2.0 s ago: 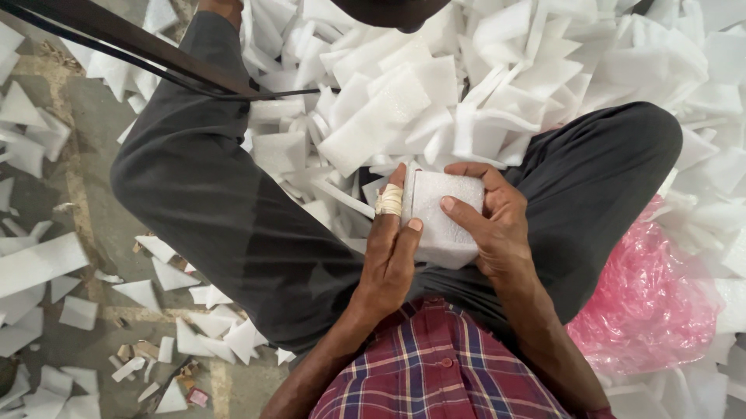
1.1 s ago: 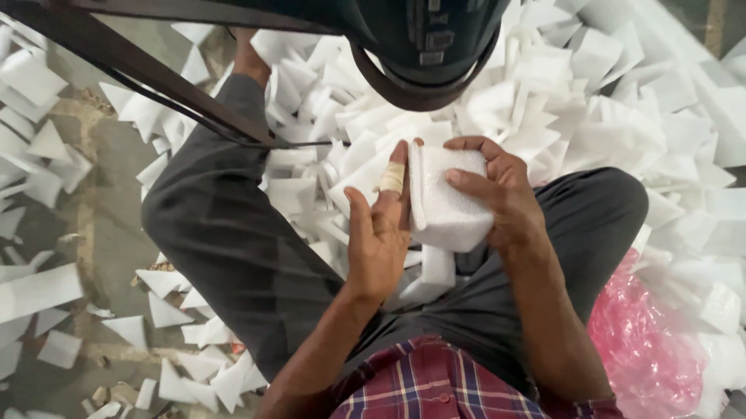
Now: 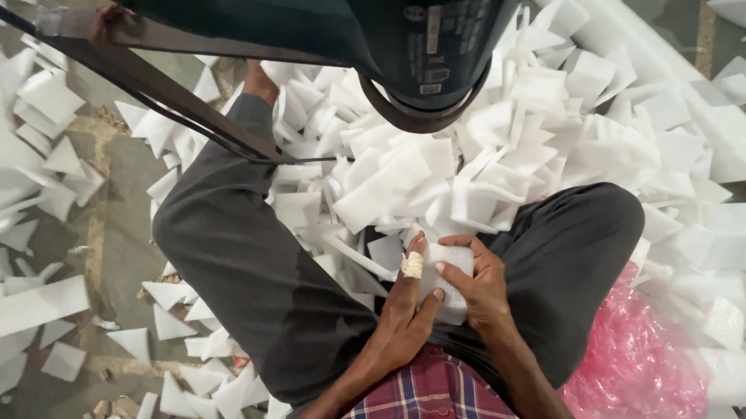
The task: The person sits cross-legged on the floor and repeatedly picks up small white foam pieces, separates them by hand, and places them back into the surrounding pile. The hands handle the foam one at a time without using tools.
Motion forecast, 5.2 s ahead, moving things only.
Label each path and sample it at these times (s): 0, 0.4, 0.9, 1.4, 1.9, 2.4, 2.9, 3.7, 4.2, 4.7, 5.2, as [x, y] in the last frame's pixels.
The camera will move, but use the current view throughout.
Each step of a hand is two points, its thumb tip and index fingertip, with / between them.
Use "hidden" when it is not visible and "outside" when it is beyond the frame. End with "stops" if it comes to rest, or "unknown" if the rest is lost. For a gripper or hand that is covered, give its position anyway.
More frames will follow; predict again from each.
white foam corner piece: [445, 277] [446, 283] [448, 254] [439, 180] [411, 239] [429, 276] [455, 285] hidden hidden hidden hidden
white foam square: hidden hidden hidden hidden hidden hidden hidden hidden [466, 148] [474, 165] [459, 167]
left hand: [436, 293]/[418, 240] [436, 300]/[417, 240] [417, 280]/[406, 243] [411, 224]/[399, 193] [381, 242]/[375, 218] [398, 267]/[397, 246] [398, 262]/[413, 260] [389, 242]/[390, 247] [402, 256]/[390, 245] [480, 240]/[469, 202] [386, 251]/[378, 238]
right hand: [438, 266]/[442, 245] [451, 269]/[447, 244] [466, 261]/[466, 240] [463, 209]/[459, 201] [455, 282]/[447, 271] [448, 258]/[456, 222] [470, 269]/[465, 240] [468, 144]/[489, 103] [465, 157]/[478, 133] [480, 165]/[479, 154] [486, 158]/[482, 177]

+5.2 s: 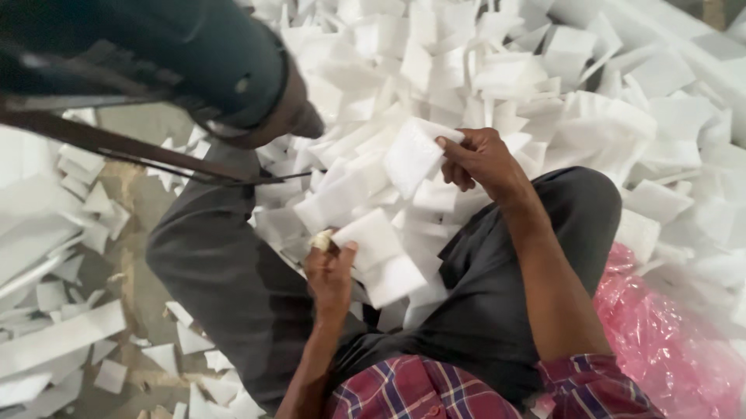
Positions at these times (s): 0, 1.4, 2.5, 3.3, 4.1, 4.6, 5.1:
white foam rectangle: [380, 256] [369, 305] hidden hidden hidden hidden hidden
folded white foam piece: hidden hidden [539, 138] [441, 184] [444, 178] [432, 183] [461, 170]
left hand: [354, 242]/[347, 231] [375, 257]/[377, 246] [487, 200]/[482, 177] [330, 206]/[351, 189] [348, 268]/[345, 261] [384, 286]/[384, 264] [413, 255]/[415, 244]
right hand: [439, 142]/[443, 161] [405, 214]/[401, 206] [604, 148]/[598, 118] [449, 195]/[456, 153] [448, 176]/[460, 151] [435, 177]/[447, 155] [466, 162]/[481, 142]

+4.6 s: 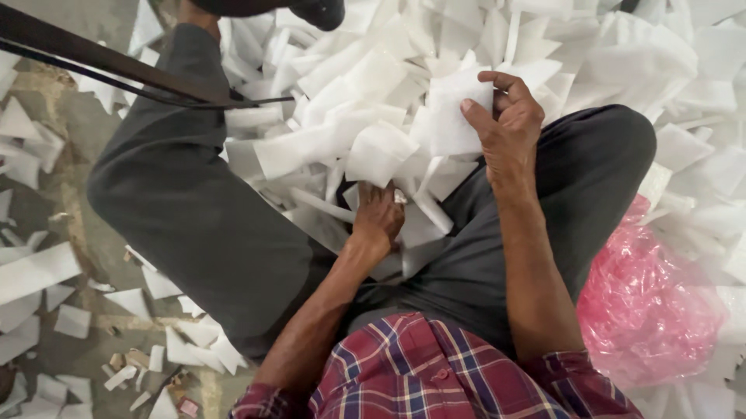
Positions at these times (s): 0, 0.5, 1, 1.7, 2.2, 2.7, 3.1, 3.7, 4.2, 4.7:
folded white foam piece: [459, 113] [495, 97] [504, 94] [494, 99] [516, 89] [530, 85] [527, 86] [532, 88] [511, 93] [507, 97]
small white foam slab: hidden hidden hidden hidden hidden hidden hidden [395, 167] [386, 177] [339, 139]
left hand: [391, 230]/[392, 206] [429, 197]/[431, 185] [440, 138]/[443, 126] [387, 158]/[395, 145] [405, 147]/[406, 132] [413, 144]/[410, 137] [474, 166]/[484, 146] [448, 183]/[455, 159] [395, 190]/[402, 157] [339, 148]/[367, 132]
right hand: [464, 105]/[480, 76] [503, 85]/[523, 60] [516, 85]/[532, 62] [505, 92]/[522, 62] [529, 82]/[551, 54] [548, 80]/[567, 56] [543, 79]/[563, 54] [552, 79]/[568, 54] [526, 83]/[542, 54] [519, 86]/[537, 59]

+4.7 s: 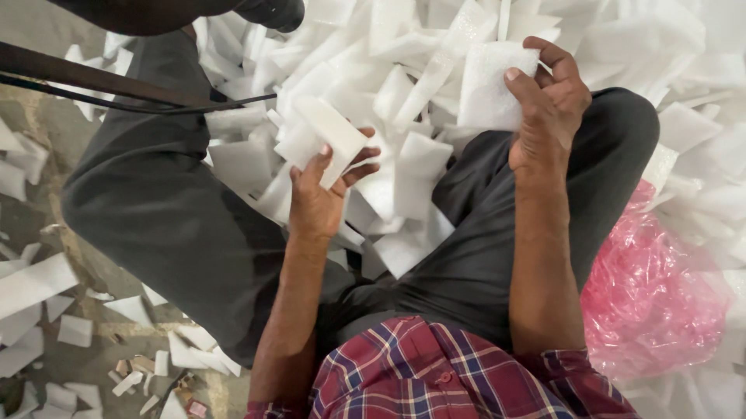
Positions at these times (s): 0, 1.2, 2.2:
folded white foam piece: [497, 86] [441, 143] [420, 171]
small white foam slab: [323, 140] [388, 164] [379, 183]
left hand: [323, 149]/[352, 131] [358, 174]/[371, 149] [378, 180]/[369, 141]
right hand: [508, 75]/[526, 44] [441, 134]/[439, 96] [416, 169]/[433, 123]

